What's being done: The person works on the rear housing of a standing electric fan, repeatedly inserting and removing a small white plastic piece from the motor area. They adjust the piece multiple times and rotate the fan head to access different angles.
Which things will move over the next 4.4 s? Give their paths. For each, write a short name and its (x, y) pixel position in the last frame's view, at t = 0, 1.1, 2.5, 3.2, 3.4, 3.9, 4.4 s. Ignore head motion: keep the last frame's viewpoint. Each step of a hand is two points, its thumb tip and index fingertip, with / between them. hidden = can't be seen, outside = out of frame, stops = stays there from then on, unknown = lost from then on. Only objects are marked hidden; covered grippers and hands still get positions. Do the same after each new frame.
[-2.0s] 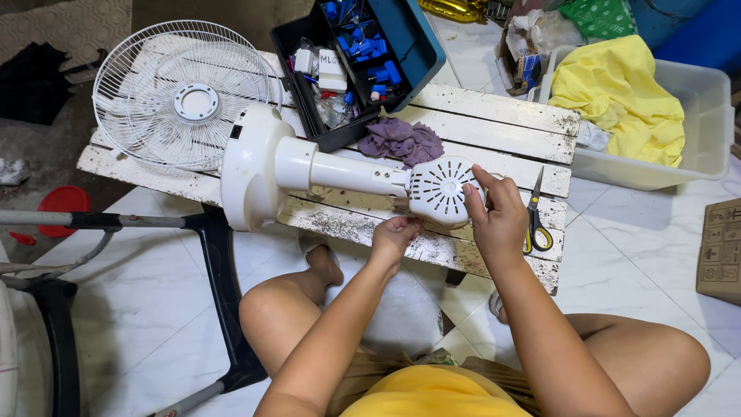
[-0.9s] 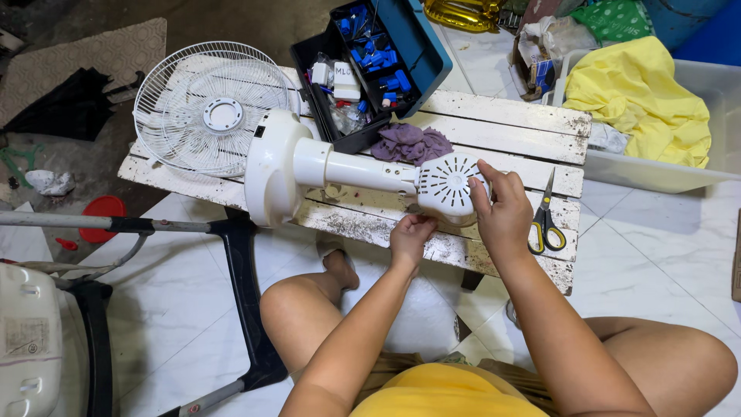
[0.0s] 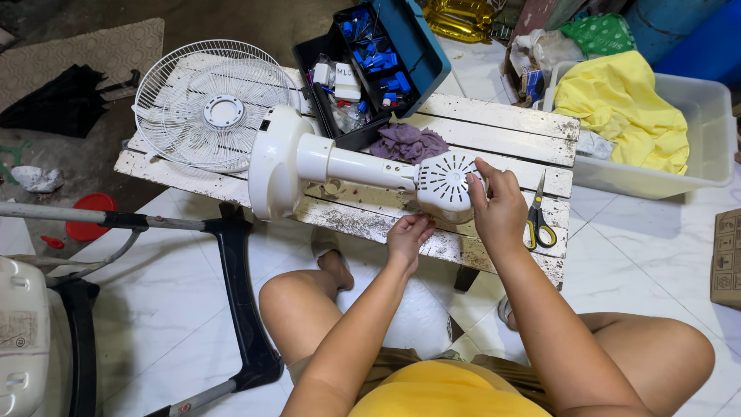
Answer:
white electric fan body: (358, 168) (355, 154) (359, 147) (360, 156) stops
left hand: (425, 219)/(424, 218) (427, 217)/(419, 181) (426, 189)/(419, 147) (442, 204)/(425, 130) stops
right hand: (469, 178)/(478, 162) (468, 150)/(474, 138) (454, 189)/(456, 183) (460, 166)/(456, 160) (457, 167)/(450, 164) (451, 165)/(447, 165) (445, 167)/(444, 168)

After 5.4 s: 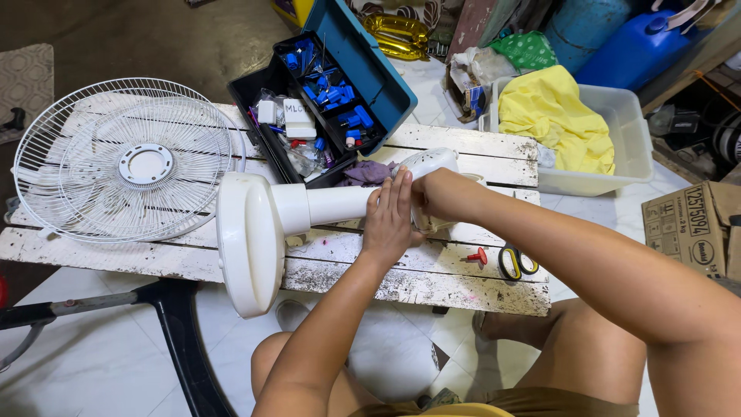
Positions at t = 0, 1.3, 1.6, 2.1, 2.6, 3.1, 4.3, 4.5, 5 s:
left hand: (423, 234)/(401, 175) (404, 219)/(400, 178) (417, 224)/(398, 181) (428, 237)/(399, 180) (427, 238)/(399, 179) (423, 226)/(401, 178) (424, 237)/(402, 176) stops
right hand: (427, 208)/(419, 201) (427, 214)/(421, 212) (422, 210)/(414, 201) (427, 210)/(430, 208) (430, 211)/(436, 208) (427, 224)/(427, 220) (422, 203)/(433, 207) (422, 203)/(435, 208) (427, 232)/(432, 219)

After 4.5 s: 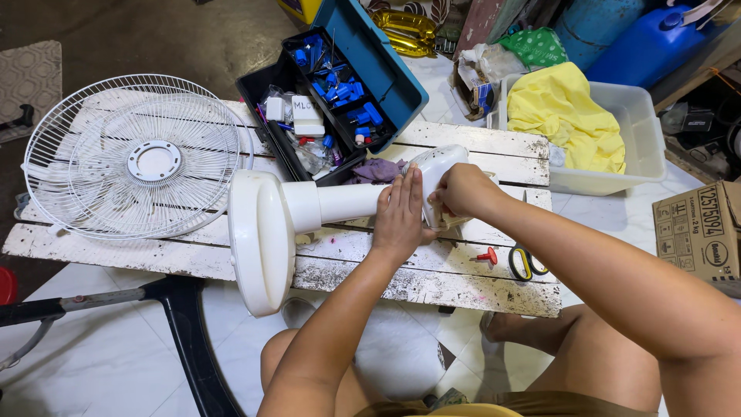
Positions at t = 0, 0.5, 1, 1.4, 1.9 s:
right hand: (430, 199)/(443, 204) (435, 228)/(440, 215) (438, 203)/(448, 206) (455, 193)/(464, 202) (481, 242)/(492, 244)

